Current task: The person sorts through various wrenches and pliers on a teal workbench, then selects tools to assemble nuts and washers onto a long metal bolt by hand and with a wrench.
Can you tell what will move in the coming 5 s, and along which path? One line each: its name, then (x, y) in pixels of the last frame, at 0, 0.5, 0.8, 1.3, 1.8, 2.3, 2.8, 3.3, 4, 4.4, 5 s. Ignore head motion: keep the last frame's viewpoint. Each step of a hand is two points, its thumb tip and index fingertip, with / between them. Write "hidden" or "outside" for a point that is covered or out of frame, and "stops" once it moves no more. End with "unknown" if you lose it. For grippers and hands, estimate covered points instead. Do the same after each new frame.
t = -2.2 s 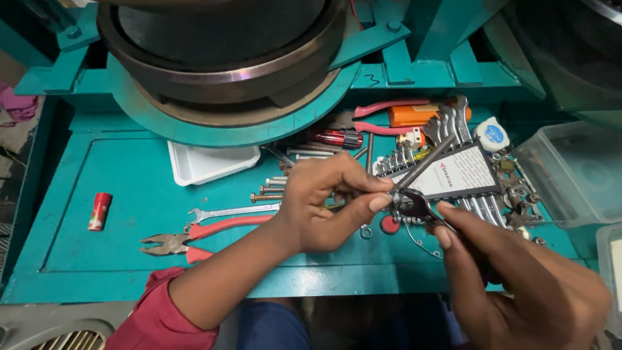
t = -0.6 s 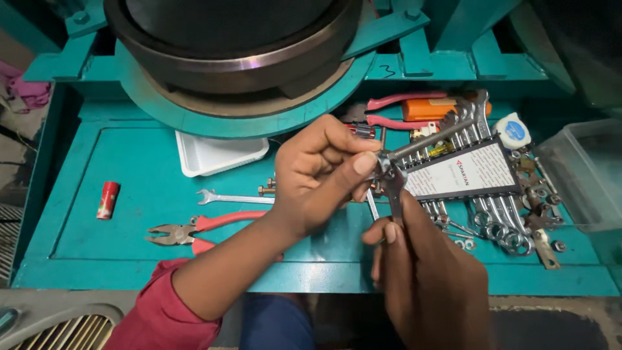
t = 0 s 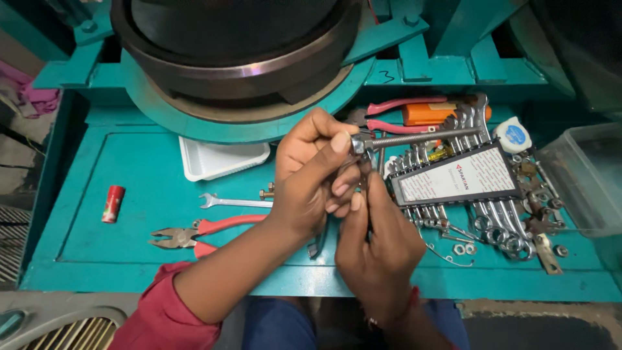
long threaded bolt with nuts: (416, 139) (433, 267) (441, 251) (435, 226) (428, 197) (418, 181) (402, 195) (410, 189) (422, 180) (405, 129) (414, 143)
open-ended steel wrench: (366, 185) (385, 193) (420, 192) (432, 189) (458, 212) (508, 175) (420, 227) (429, 217) (422, 235) (400, 201) (473, 231)
second steel wrench: (323, 228) (303, 246) (303, 229) (295, 228) (352, 181) (354, 167) hidden hidden hidden (307, 209) hidden
left hand: (339, 134)/(352, 136) (360, 172)/(373, 173) (383, 151)/(396, 165) (390, 174)/(396, 169) (392, 203)/(392, 176) (380, 182)/(374, 154) (391, 193)/(393, 179) (385, 189)/(395, 174) (380, 164)/(377, 152) (328, 116)/(342, 116) (351, 146)/(360, 143)
right hand: (360, 191)/(371, 162) (381, 234)/(403, 206) (411, 191)/(433, 178) (431, 199)/(441, 172) (443, 216)/(452, 185) (456, 201)/(471, 203) (415, 223)/(416, 172) (403, 213)/(413, 179) (397, 193)/(411, 193) (403, 217)/(405, 186) (514, 253)/(500, 234)

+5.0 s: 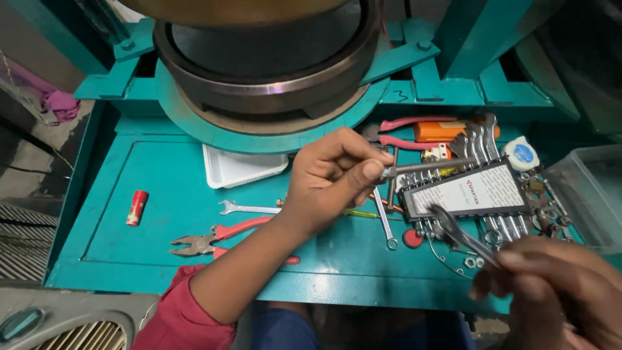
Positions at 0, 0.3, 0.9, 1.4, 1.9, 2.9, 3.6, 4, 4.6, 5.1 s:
long threaded bolt with nuts: (430, 166) (431, 169) (435, 170) (444, 174) (440, 173) (439, 270) (420, 179) (420, 162) (427, 165) (436, 199)
open-ended steel wrench: (484, 251) (464, 229) (473, 244) (470, 242) (462, 239) (390, 236) (391, 235) (391, 234) (437, 217) (459, 242)
left hand: (373, 167)/(380, 165) (376, 170)/(381, 167) (386, 179)/(381, 163) (404, 193)/(392, 178) (398, 190)/(384, 179) (396, 211)/(390, 204) (346, 167)/(365, 165) (358, 162)/(377, 156) (382, 183)/(397, 169) (405, 210)/(428, 170)
right hand: (523, 272)/(510, 254) (476, 254)/(492, 245) (476, 247)/(510, 241) (468, 257)/(490, 226) (460, 259)/(460, 239) (362, 225)/(373, 220) (515, 187)/(484, 185) (400, 234)/(399, 220) (442, 227)/(442, 197) (460, 254)/(462, 227)

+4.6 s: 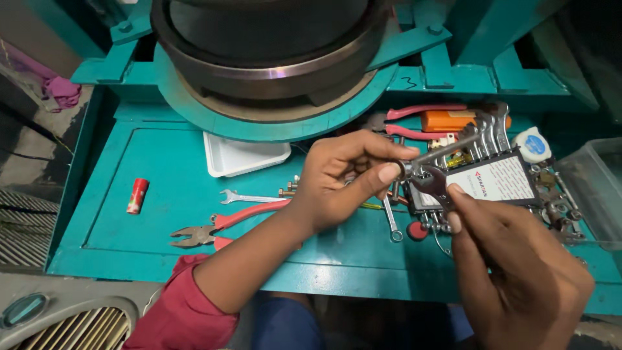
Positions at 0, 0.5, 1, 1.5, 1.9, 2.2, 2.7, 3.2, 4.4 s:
long threaded bolt with nuts: (439, 154) (448, 190) (444, 168) (449, 194) (459, 249) (460, 254) (448, 254) (416, 185) (466, 223)
open-ended steel wrench: (449, 209) (471, 235) (449, 217) (398, 203) (454, 201) (463, 212) (463, 221) (464, 197) (446, 197)
left hand: (391, 173)/(407, 158) (414, 201)/(440, 159) (401, 181)/(413, 166) (380, 189)/(376, 165) (399, 211)/(402, 192) (400, 207)/(406, 195) (406, 204)/(410, 195) (410, 172)/(417, 167) (383, 165)/(402, 159)
right hand: (454, 220)/(456, 188) (472, 247)/(474, 219) (446, 227)/(461, 189) (390, 202)/(399, 182) (449, 195)/(469, 190) (466, 226)/(476, 205) (477, 246)/(476, 218) (458, 214)/(476, 206) (445, 208)/(461, 181)

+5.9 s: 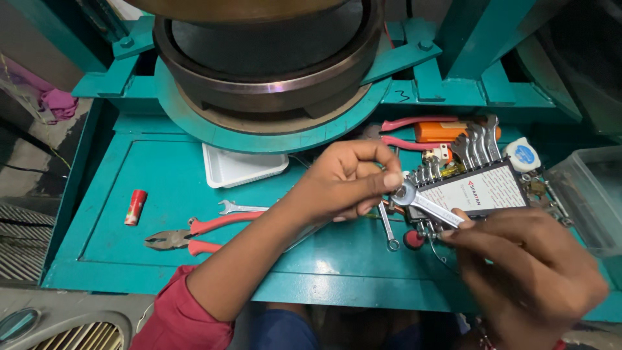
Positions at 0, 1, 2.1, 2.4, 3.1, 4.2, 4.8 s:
long threaded bolt with nuts: (399, 191) (436, 249) (431, 262) (436, 258) (422, 238) (430, 181) (481, 226)
open-ended steel wrench: (452, 220) (413, 202) (458, 230) (474, 229) (491, 225) (400, 207) (420, 218)
second steel wrench: (316, 228) (313, 229) (321, 233) (324, 234) (324, 236) (329, 213) (316, 225)
left hand: (396, 177)/(398, 181) (369, 172)/(384, 183) (388, 194)/(394, 216) (391, 202)/(388, 221) (403, 219)/(401, 224) (363, 155)/(377, 169) (368, 144)/(389, 153)
right hand: (448, 252)/(456, 228) (403, 207)/(403, 191) (475, 248)/(476, 239) (489, 239)/(518, 204) (525, 236)/(557, 213) (421, 213)/(422, 186) (461, 205)/(451, 218)

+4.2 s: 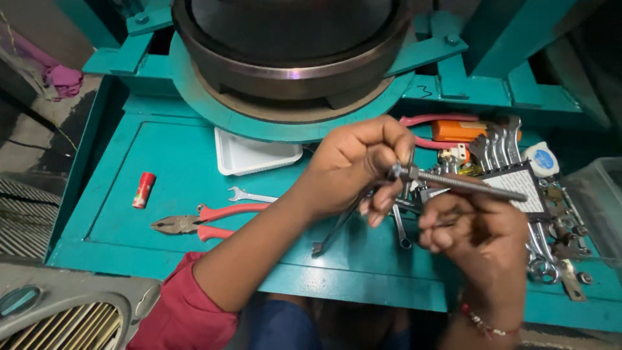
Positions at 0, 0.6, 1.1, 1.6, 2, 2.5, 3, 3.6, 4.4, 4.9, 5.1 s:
long threaded bolt with nuts: (457, 184) (504, 233) (440, 144) (440, 135) (445, 129) (423, 170) (422, 164) (417, 163) (424, 161) (422, 159) (406, 159)
open-ended steel wrench: (418, 208) (439, 221) (410, 179) (411, 157) (411, 155) hidden hidden hidden hidden hidden hidden
second steel wrench: (348, 212) (332, 222) hidden hidden hidden hidden hidden hidden hidden hidden hidden
left hand: (389, 154)/(399, 168) (392, 143)/(412, 152) (390, 163)/(393, 156) (375, 164)/(388, 150) (402, 171)/(403, 142) (390, 162)/(407, 134) (399, 161)/(402, 141) (398, 168)/(399, 152) (399, 167)/(398, 155) (398, 161)/(395, 148) (398, 165)/(392, 156)
right hand: (441, 215)/(442, 188) (484, 210)/(471, 223) (422, 153)/(420, 155) (421, 149)/(422, 145) (429, 138)/(425, 135) (442, 153)/(401, 152) (409, 176)/(396, 161) (408, 172)/(394, 157) (416, 169)/(406, 150) (407, 180)/(402, 143) (409, 161)/(399, 153)

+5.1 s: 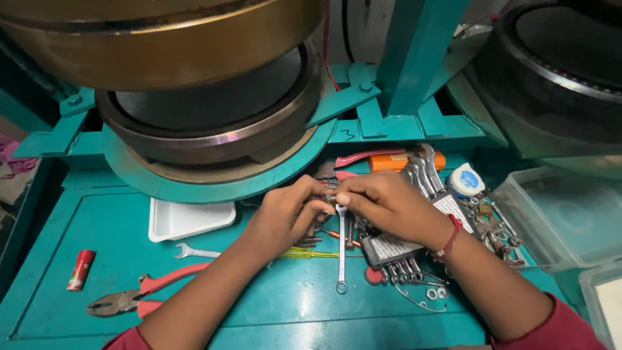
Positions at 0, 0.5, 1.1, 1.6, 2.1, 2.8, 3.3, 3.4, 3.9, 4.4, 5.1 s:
long threaded bolt with nuts: (336, 198) (337, 198) (350, 201) (338, 211) (338, 205) (337, 197) (336, 196) (335, 199) hidden hidden hidden
left hand: (329, 205)/(325, 197) (331, 205)/(326, 199) (331, 206)/(328, 196) (338, 220)/(322, 213) (329, 199)/(320, 206) (330, 202)/(331, 187) (328, 199)/(326, 196) (329, 202)/(327, 198) (340, 218)/(335, 212) (334, 207)/(328, 212) (327, 197)/(323, 207)
right hand: (339, 200)/(331, 194) (343, 197)/(341, 202) (344, 207)/(333, 193) (345, 211)/(341, 217) (338, 214)/(338, 196) (345, 206)/(337, 209) (338, 207)/(336, 191) (342, 200)/(337, 194) (347, 214)/(340, 206) (337, 220)/(342, 204) (332, 212)/(330, 205)

